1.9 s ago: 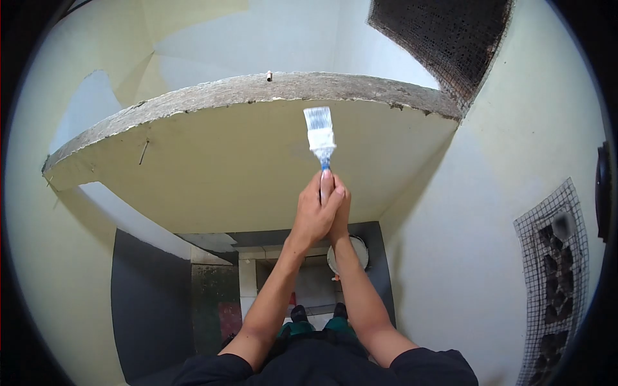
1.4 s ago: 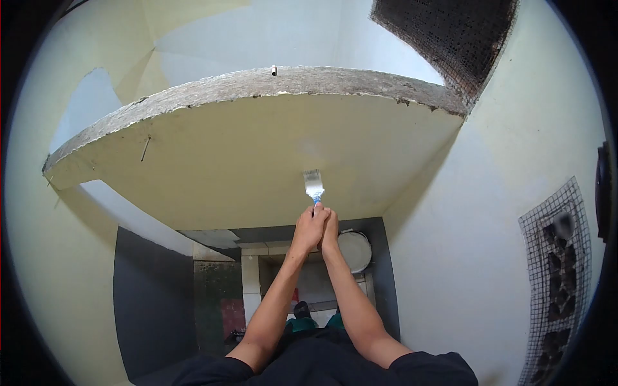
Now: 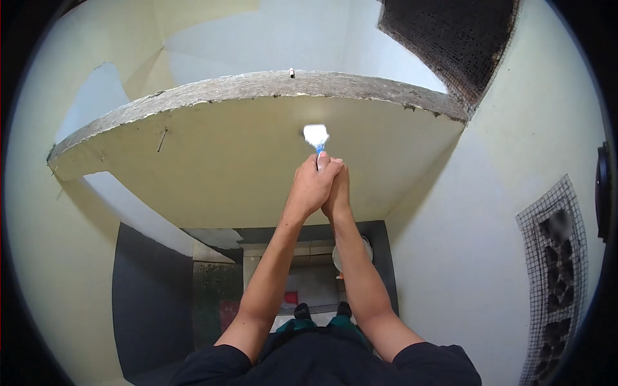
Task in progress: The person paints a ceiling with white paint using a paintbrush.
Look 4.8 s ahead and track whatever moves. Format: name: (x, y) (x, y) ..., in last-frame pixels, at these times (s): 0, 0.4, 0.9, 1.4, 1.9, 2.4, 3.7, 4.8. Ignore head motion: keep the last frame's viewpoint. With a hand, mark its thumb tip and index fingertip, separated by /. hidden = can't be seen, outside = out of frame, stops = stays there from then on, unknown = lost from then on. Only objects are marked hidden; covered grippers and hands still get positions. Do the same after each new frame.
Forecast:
paintbrush with blue handle: (318, 141) (322, 136) (318, 140) (327, 164) (326, 177) (325, 160) (316, 152) (354, 190)
left hand: (336, 159)/(327, 168) (339, 169)/(333, 169) (332, 170)/(327, 171) (342, 193)/(336, 194) (336, 194)/(330, 199) (332, 172)/(336, 184) (325, 164)/(327, 178) (361, 203)/(360, 206)
right hand: (323, 154)/(317, 176) (327, 163)/(323, 180) (319, 162)/(317, 175) (328, 183)/(323, 195) (327, 193)/(323, 203) (343, 177)/(336, 186) (349, 129)/(350, 137) (353, 203)/(345, 210)

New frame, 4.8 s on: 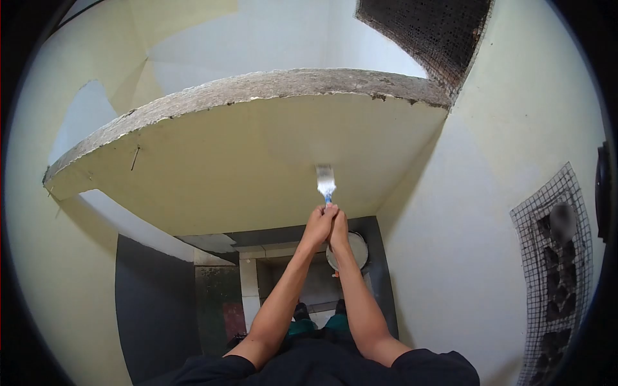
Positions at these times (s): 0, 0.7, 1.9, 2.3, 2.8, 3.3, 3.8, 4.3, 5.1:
paintbrush with blue handle: (327, 191) (353, 153) (354, 181) (349, 206) (366, 183) (352, 213) (347, 256) (344, 257) (348, 260)
left hand: (334, 205)/(335, 207) (366, 182)/(360, 175) (368, 204)/(360, 199) (357, 216)/(353, 221) (380, 202)/(373, 198) (361, 226)/(356, 225) (349, 256)/(344, 260) (347, 257)/(348, 260) (345, 264)/(346, 268)
right hand: (327, 205)/(321, 212) (357, 173)/(350, 187) (357, 197)/(352, 207) (351, 215)/(347, 228) (368, 199)/(364, 209) (355, 224)/(351, 231) (349, 260)/(345, 264) (343, 260)/(344, 264) (349, 264)/(346, 271)

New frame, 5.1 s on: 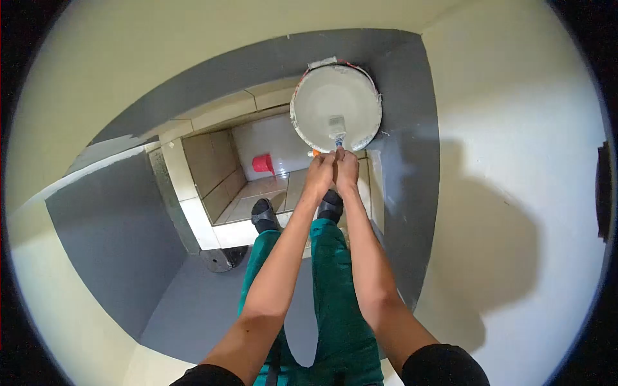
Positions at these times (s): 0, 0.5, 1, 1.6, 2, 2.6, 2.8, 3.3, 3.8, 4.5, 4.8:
paintbrush with blue handle: (339, 137) (358, 156) hidden hidden hidden hidden hidden hidden hidden hidden hidden
left hand: (330, 153)/(334, 157) (347, 191)/(350, 188) unknown
right hand: (340, 146)/(334, 159) (359, 183)/(337, 189) unknown

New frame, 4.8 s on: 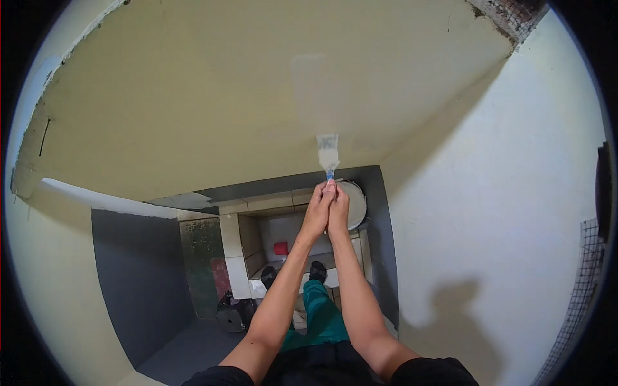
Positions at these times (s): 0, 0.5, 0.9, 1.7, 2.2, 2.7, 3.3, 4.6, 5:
paintbrush with blue handle: (329, 167) (343, 126) (333, 107) (319, 75) (302, 160) (264, 93) (283, 164) (330, 149) (336, 142)
left hand: (331, 187)/(333, 183) (352, 163)/(346, 154) (346, 157)/(337, 140) (329, 138)/(329, 121) (299, 180)/(307, 182) (267, 148)/(282, 134) (281, 183)/(290, 187) (334, 168)/(335, 171) (343, 175)/(339, 167)
right hand: (329, 182)/(323, 192) (350, 154)/(335, 170) (340, 145)/(327, 159) (327, 120)/(306, 147) (302, 178)/(299, 188) (269, 134)/(263, 159) (285, 178)/(283, 191) (333, 164)/(324, 178) (337, 169)/(330, 177)

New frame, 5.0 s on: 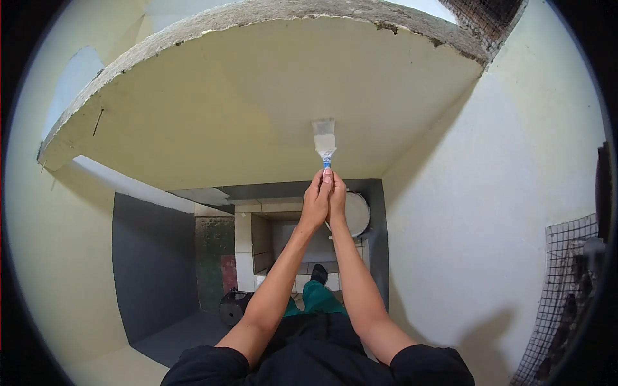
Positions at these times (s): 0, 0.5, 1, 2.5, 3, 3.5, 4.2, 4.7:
paintbrush with blue handle: (326, 152) (318, 183) (316, 160) (374, 192) (381, 184) (385, 183) (380, 188) (389, 183)
left hand: (327, 177)/(328, 172) (319, 193)/(322, 198) (316, 184)/(318, 177) (373, 199)/(373, 201) (384, 192)/(383, 195) (388, 196)/(384, 192) (382, 194)/(381, 199) (390, 197)/(387, 193)
right hand: (326, 174)/(322, 180) (320, 192)/(315, 200) (319, 177)/(310, 187) (374, 200)/(369, 206) (382, 194)/(377, 199) (387, 194)/(381, 198) (380, 195)/(375, 201) (389, 193)/(382, 197)

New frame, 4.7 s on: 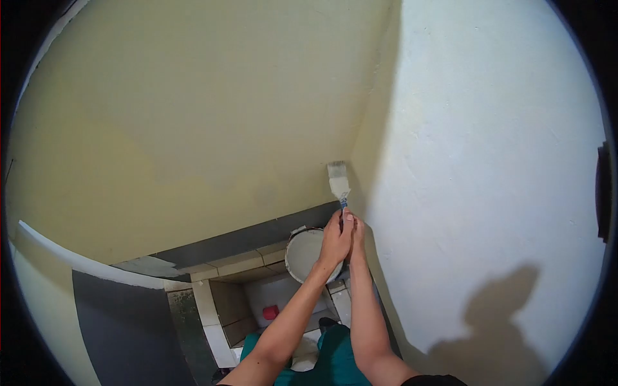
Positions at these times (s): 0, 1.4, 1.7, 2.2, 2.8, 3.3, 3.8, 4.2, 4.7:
paintbrush with blue handle: (342, 195) (335, 194) (330, 217) (341, 213) (345, 186) (337, 209) (354, 162) (338, 203) (315, 260)
left hand: (350, 215)/(346, 210) (343, 216)/(339, 211) (336, 226)/(338, 233) (341, 219)/(344, 227) (355, 204)/(352, 204) (344, 220)/(342, 224) (368, 186)/(362, 184) (344, 217)/(341, 219) (315, 260)/(320, 268)
right hand: (348, 209)/(339, 219) (342, 210)/(334, 223) (336, 227)/(330, 237) (342, 222)/(338, 234) (353, 200)/(347, 214) (343, 220)/(337, 231) (363, 178)/(359, 195) (342, 214)/(337, 226) (315, 265)/(313, 270)

